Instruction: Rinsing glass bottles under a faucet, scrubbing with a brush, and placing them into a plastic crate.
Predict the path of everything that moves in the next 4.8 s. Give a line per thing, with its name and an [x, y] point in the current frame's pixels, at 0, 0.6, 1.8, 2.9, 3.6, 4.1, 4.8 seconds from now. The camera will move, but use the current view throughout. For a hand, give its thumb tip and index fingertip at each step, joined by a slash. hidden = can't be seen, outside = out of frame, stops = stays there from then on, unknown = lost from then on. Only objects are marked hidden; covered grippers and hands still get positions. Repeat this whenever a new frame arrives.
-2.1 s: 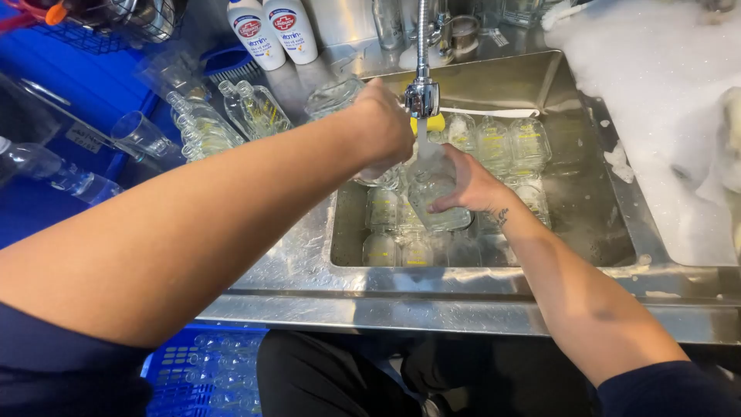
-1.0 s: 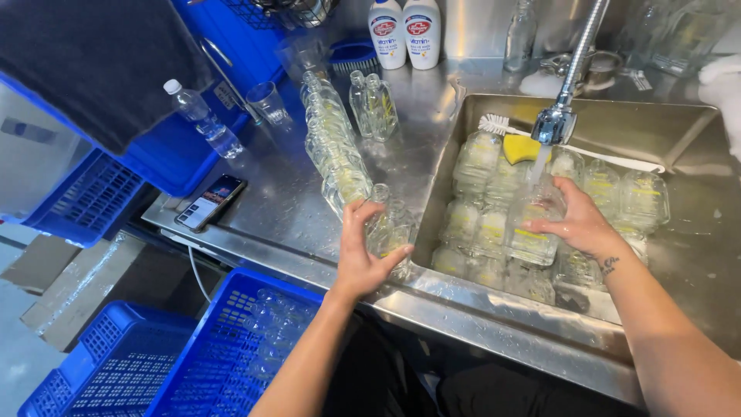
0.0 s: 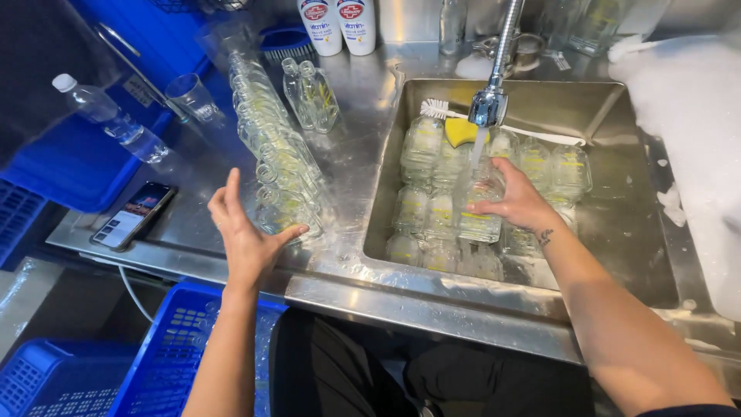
bunch of three clear glass bottles with yellow print: [479, 202] [476, 196] [475, 196] [478, 211] [474, 213] [475, 209] [465, 188]
left hand: [306, 232]/[233, 167] [490, 219]/[470, 175] [489, 222]/[467, 185] [482, 241]/[469, 196] [480, 233]/[467, 198] [482, 224]/[467, 199] [466, 160]/[454, 164]
right hand: [477, 210]/[489, 169] [466, 194]/[485, 160] [468, 208]/[479, 173] [457, 227]/[467, 166] [460, 219]/[468, 182] [468, 209]/[473, 171] [470, 156]/[509, 165]

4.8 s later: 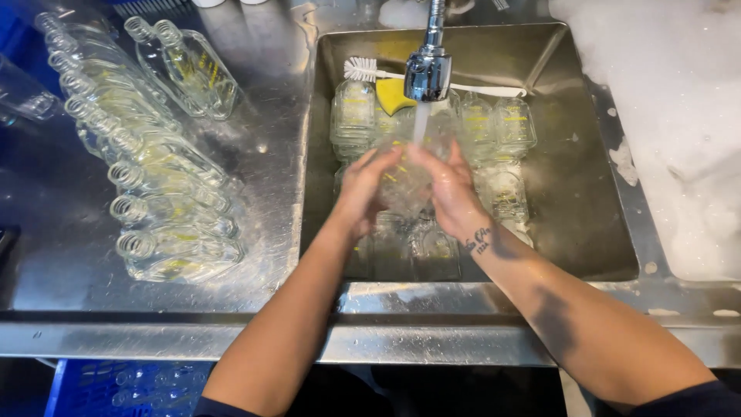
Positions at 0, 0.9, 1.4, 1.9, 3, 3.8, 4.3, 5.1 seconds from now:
bunch of three clear glass bottles with yellow print: [405, 180] [415, 175] [416, 181] [410, 174] [353, 186] [351, 153] [372, 150] [363, 170]
pair of clear glass bottles with yellow print: [477, 125] [477, 125] [467, 119] [479, 122] [493, 142] [449, 224] [453, 228] [442, 231]
left hand: [402, 148]/[389, 148] [404, 139]/[384, 157] [405, 142]/[390, 168] [396, 138]/[384, 164] [378, 210]/[387, 146] [338, 201]/[409, 144] [362, 173]/[430, 134] [359, 187]/[425, 161]
right hand: [407, 144]/[452, 142] [453, 122]/[470, 125] [455, 110]/[477, 123] [476, 102]/[480, 116] [489, 143]/[469, 129] [415, 233]/[423, 161] [409, 234]/[422, 157] [410, 220]/[433, 156]

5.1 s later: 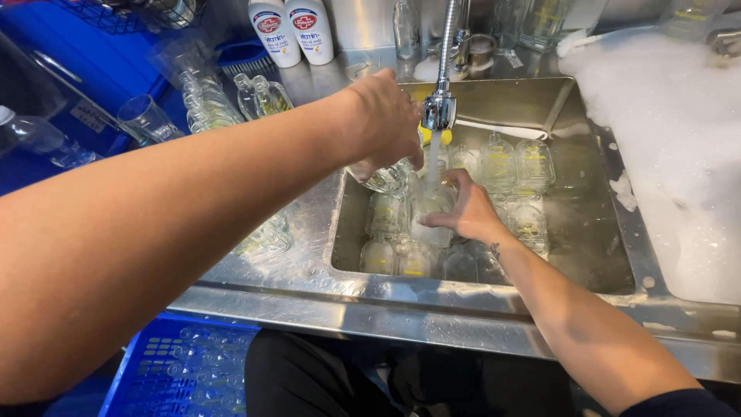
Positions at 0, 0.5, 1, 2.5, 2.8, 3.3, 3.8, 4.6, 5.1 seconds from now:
bunch of three clear glass bottles with yellow print: [382, 168] [387, 180] [374, 191] [369, 228] [366, 230] [370, 225] [373, 228] [373, 227] [363, 228]
left hand: [377, 177]/[427, 166] [386, 169]/[416, 182] [379, 175]/[400, 186] [355, 254]/[402, 214] [351, 256]/[399, 217] [349, 245]/[396, 218] [356, 245]/[402, 216] [356, 244]/[401, 217] [347, 242]/[388, 215]
right hand: [423, 222]/[446, 175] [424, 221]/[448, 178] [427, 223]/[450, 177] [425, 216]/[457, 168] [420, 215]/[452, 171] [425, 216]/[454, 172] [425, 217]/[453, 173] [422, 218]/[451, 176] [413, 234]/[431, 180]

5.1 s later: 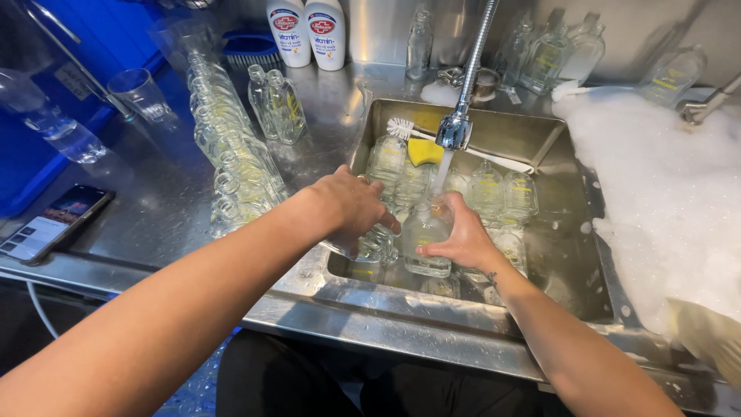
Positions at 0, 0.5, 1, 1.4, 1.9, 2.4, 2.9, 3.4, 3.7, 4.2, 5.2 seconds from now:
bunch of three clear glass bottles with yellow print: [368, 241] [364, 239] [364, 241] [367, 240] [364, 240] [355, 234] [360, 241] [361, 241] [360, 242] [361, 244] [324, 205]
pair of clear glass bottles with yellow print: [427, 237] [426, 240] [426, 241] [424, 242] [424, 241] [426, 244] [428, 248] [428, 247] [428, 244] [431, 227] [419, 199]
left hand: [351, 253]/[393, 231] [349, 253]/[394, 232] [349, 250]/[393, 231] [355, 252]/[399, 229] [349, 253]/[394, 229] [342, 245]/[384, 223] [346, 255]/[389, 228] [349, 254]/[388, 229] [348, 257]/[389, 229] [351, 256]/[391, 231] [276, 184]/[326, 179]
right hand: [412, 252]/[433, 202] [414, 250]/[435, 198] [414, 252]/[435, 206] [413, 252]/[432, 202] [416, 251]/[439, 207] [416, 258]/[435, 209] [417, 266]/[424, 212] [422, 262]/[428, 208] [420, 255]/[435, 209] [419, 236]/[446, 190] [436, 178]/[427, 178]

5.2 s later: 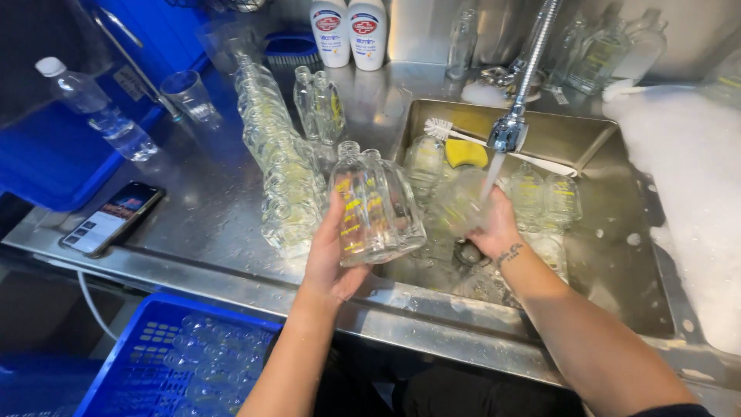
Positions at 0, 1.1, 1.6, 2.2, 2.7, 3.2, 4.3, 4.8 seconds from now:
bunch of three clear glass bottles with yellow print: [375, 208] [487, 216] [481, 216] [484, 217] [484, 219] stops
pair of clear glass bottles with yellow print: [461, 203] [587, 178] [574, 190] [590, 189] [592, 186] [609, 185] [605, 180] [602, 180]
left hand: [330, 188]/[375, 182] [504, 241]/[489, 185] [496, 237]/[480, 184] [498, 239]/[486, 185] stops
right hand: [480, 182]/[469, 181] [628, 181]/[589, 179] [598, 192]/[561, 195] [621, 181]/[579, 183] [624, 197]/[578, 196] [643, 184]/[597, 178] [643, 182]/[589, 179] [641, 183]/[590, 180]

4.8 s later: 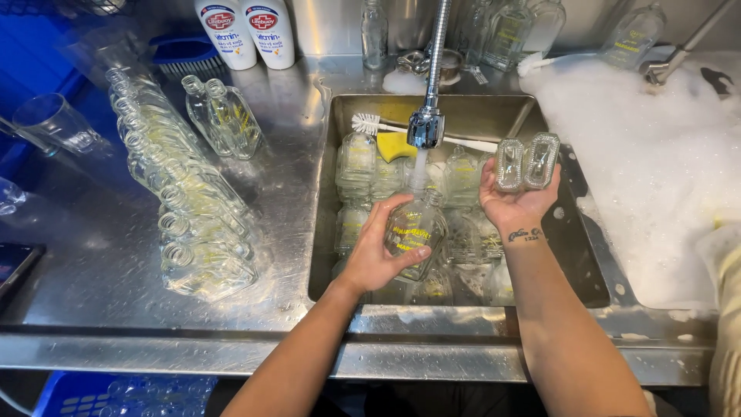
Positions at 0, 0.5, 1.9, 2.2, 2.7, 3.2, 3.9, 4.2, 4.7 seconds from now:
bunch of three clear glass bottles with yellow print: [416, 232] [407, 224] [406, 218] [404, 218] [408, 222] [407, 218] [410, 217] [438, 209] [370, 224]
pair of clear glass bottles with yellow print: [524, 163] [520, 165] [511, 166] [510, 166] [509, 166] [509, 167] [509, 166] [523, 167] [447, 199]
left hand: [432, 252]/[412, 196] [427, 237]/[403, 188] [425, 232]/[401, 182] [423, 232]/[399, 183] [424, 237]/[402, 185] [425, 234]/[401, 182] [427, 225]/[403, 181] [458, 233]/[450, 180] [350, 244]/[403, 221]
right hand: [559, 163]/[514, 164] [557, 170]/[513, 179] [544, 171]/[508, 184] [546, 171]/[508, 184] [544, 170]/[506, 185] [543, 170]/[505, 181] [545, 163]/[503, 170] [567, 158]/[527, 157] [447, 191]/[474, 164]

